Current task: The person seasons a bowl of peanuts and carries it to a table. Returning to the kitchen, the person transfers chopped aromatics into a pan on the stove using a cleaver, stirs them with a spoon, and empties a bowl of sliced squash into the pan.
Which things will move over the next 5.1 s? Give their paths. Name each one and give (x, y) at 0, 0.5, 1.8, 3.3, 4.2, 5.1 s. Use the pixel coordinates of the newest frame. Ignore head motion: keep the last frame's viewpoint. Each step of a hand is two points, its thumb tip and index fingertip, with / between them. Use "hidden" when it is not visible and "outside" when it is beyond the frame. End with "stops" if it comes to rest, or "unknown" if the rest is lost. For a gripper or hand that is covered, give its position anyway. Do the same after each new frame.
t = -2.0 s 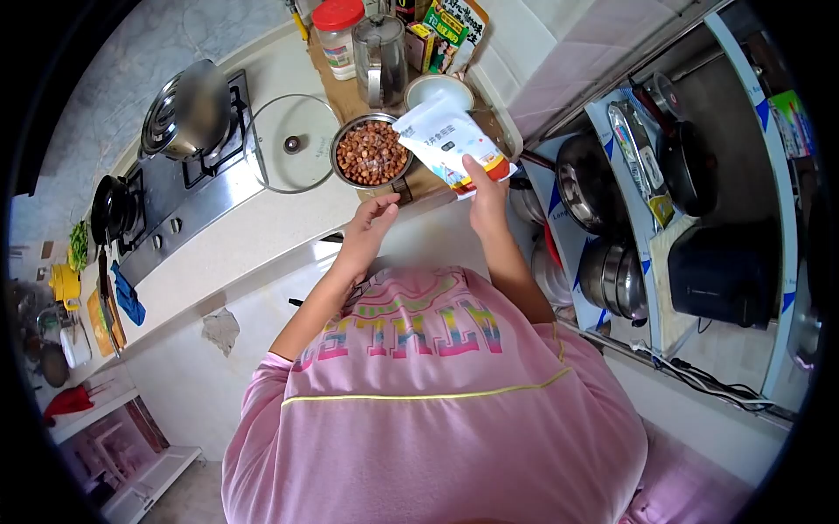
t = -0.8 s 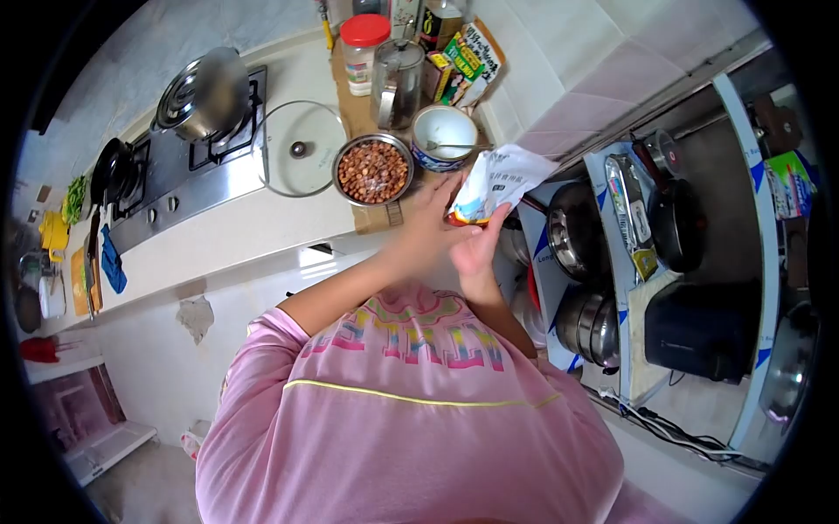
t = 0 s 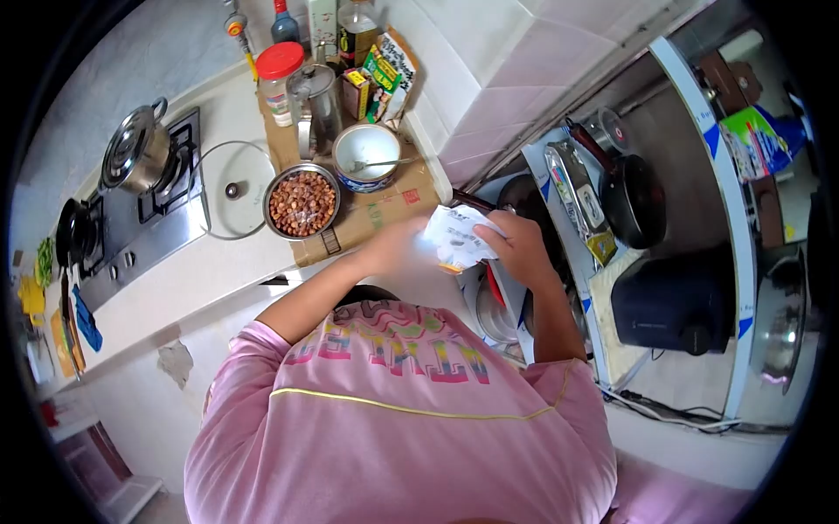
white salt bag: (459, 237) (425, 156) (405, 139) hidden hidden hidden
steel bowl of peanuts: (302, 202) (302, 202) (282, 239) (136, 482) (114, 483) hidden
left hand: (433, 262)/(440, 226) (305, 239)/(302, 226) (245, 257)/(245, 242) (152, 501)/(153, 501) (125, 499)/(124, 495) unknown
right hand: (478, 231)/(489, 232) (434, 142)/(440, 147) (320, 235)/(314, 216) (122, 464)/(121, 464) (105, 470)/(103, 466) unknown

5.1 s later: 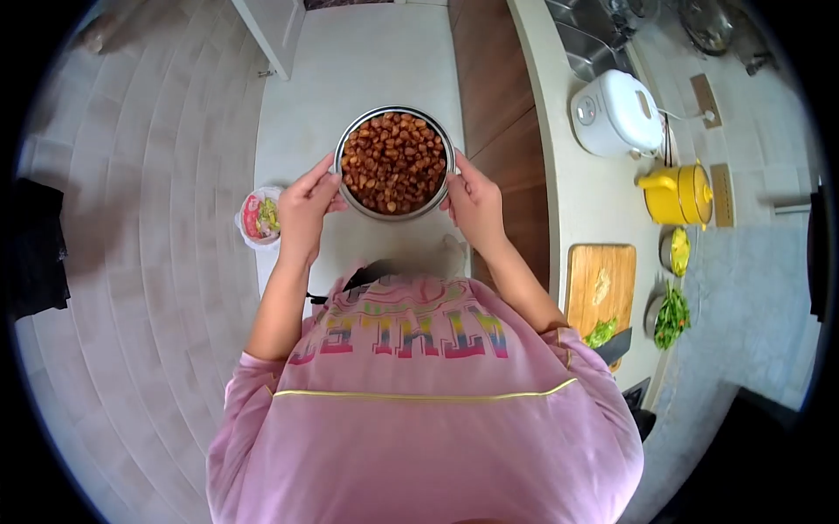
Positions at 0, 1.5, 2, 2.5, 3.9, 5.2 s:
steel bowl of peanuts: (395, 164) outside outside outside outside outside
left hand: (337, 178)/(334, 156) outside outside outside outside outside
right hand: (450, 179)/(448, 154) outside outside outside outside outside

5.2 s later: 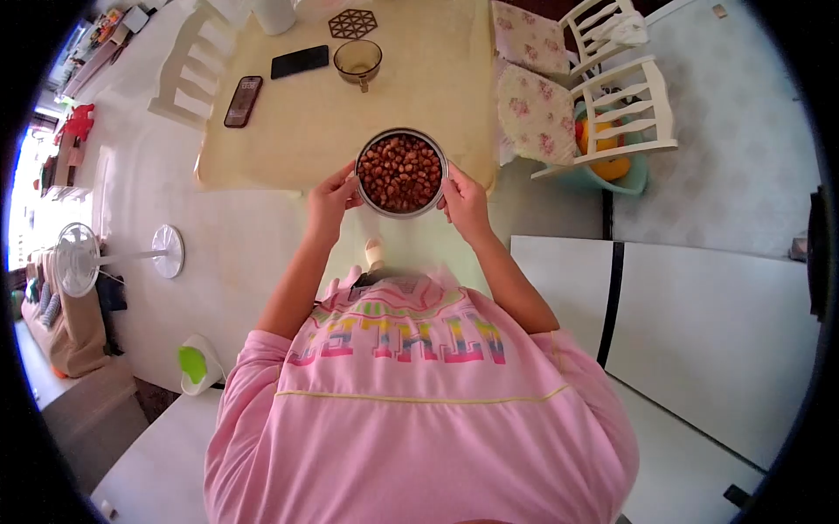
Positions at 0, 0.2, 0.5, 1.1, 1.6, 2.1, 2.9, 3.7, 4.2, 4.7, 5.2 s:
steel bowl of peanuts: (400, 173) (399, 150) (402, 138) (403, 116) (402, 106) (403, 105) (405, 87) (411, 96) (418, 89) stops
left hand: (354, 178)/(354, 163) (353, 155)/(351, 141) (360, 149)/(358, 136) (361, 126)/(359, 117) (360, 115)/(358, 105) (362, 112)/(360, 105) (358, 100)/(355, 88) (367, 100)/(364, 93) (374, 92)/(371, 85) stops
right hand: (444, 180)/(444, 158) (444, 156)/(446, 134) (445, 143)/(443, 124) (445, 115)/(442, 102) (443, 108)/(441, 94) (444, 107)/(442, 95) (451, 94)/(451, 76) (454, 103)/(455, 89) (461, 96)/(461, 80) stops

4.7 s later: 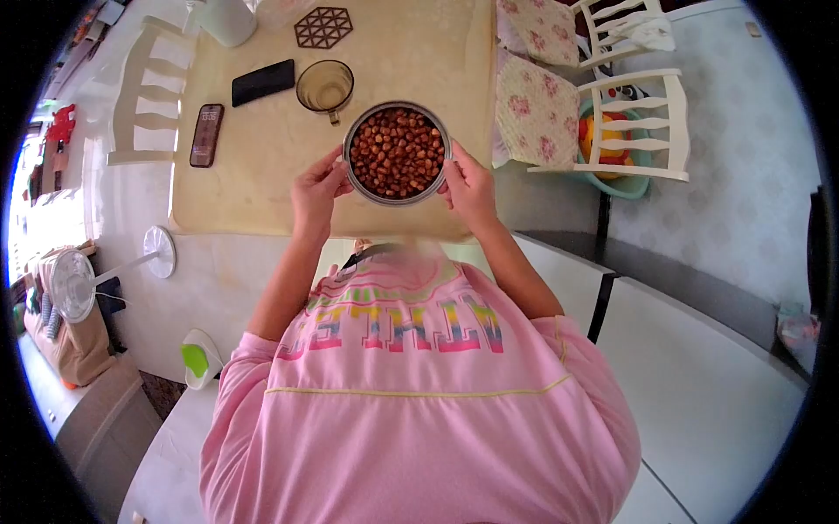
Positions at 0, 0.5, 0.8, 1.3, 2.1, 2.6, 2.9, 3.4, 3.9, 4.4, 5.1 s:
steel bowl of peanuts: (397, 153) (401, 148) (406, 143) (410, 141) (409, 137) (411, 140) (412, 142) (411, 139) (410, 133) stops
left hand: (343, 164)/(340, 148) (347, 159)/(345, 142) (354, 152)/(352, 138) (359, 153)/(356, 137) (351, 151)/(348, 131) (356, 150)/(352, 133) (361, 151)/(360, 137) (361, 149)/(358, 135) (360, 143)/(357, 129) (367, 143)/(364, 129) (358, 141)/(354, 124)
right hand: (447, 162)/(448, 138) (450, 159)/(454, 135) (454, 153)/(457, 129) (460, 149)/(463, 125) (460, 153)/(462, 126) (462, 149)/(464, 123) (460, 151)/(461, 128) (458, 147)/(457, 126) (457, 143)/(458, 120) (464, 146)/(465, 124) (466, 143)/(467, 119)

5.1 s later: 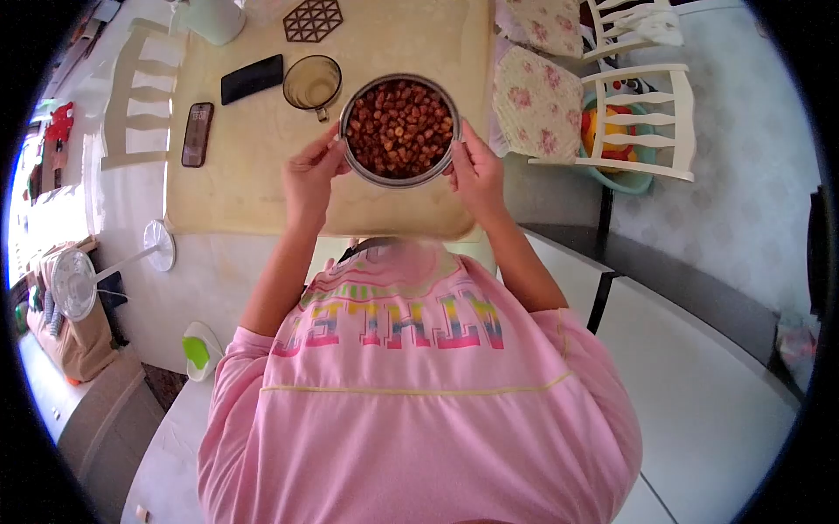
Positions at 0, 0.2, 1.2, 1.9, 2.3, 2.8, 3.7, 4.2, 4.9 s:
steel bowl of peanuts: (400, 130) (400, 130) (409, 128) (407, 136) (411, 128) (420, 132) stops
left hand: (341, 143)/(338, 124) (345, 138)/(344, 122) (354, 138)/(352, 122) (354, 144)/(353, 129) (357, 138)/(356, 122) (367, 139)/(365, 124) (365, 139)/(363, 122) (360, 142)/(359, 126) (363, 144)/(362, 130)
right hand: (454, 143)/(456, 117) (451, 137)/(452, 114) (459, 138)/(461, 114) (456, 147)/(458, 123) (460, 140)/(462, 116) (468, 143)/(468, 121) (471, 145)/(476, 121) (471, 148)/(473, 123) (464, 150)/(465, 128)

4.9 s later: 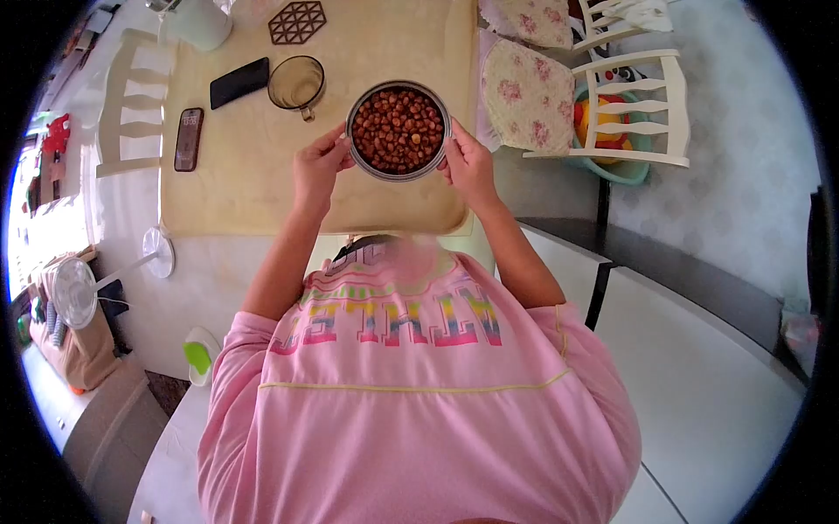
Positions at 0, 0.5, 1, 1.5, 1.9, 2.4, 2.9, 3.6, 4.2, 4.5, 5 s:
steel bowl of peanuts: (399, 130) (396, 129) (399, 128) (397, 129) (402, 120) (402, 119) (399, 118) (393, 124) (390, 122) (390, 112) (390, 111)
left hand: (346, 140)/(345, 126) (346, 138)/(345, 125) (347, 137)/(345, 124) (347, 137)/(339, 126) (343, 133)/(341, 131) (341, 134)/(341, 131) (337, 133)/(336, 129) (340, 132)/(339, 131) (337, 130)/(338, 131) (329, 125)/(330, 124) (329, 124)/(330, 124)

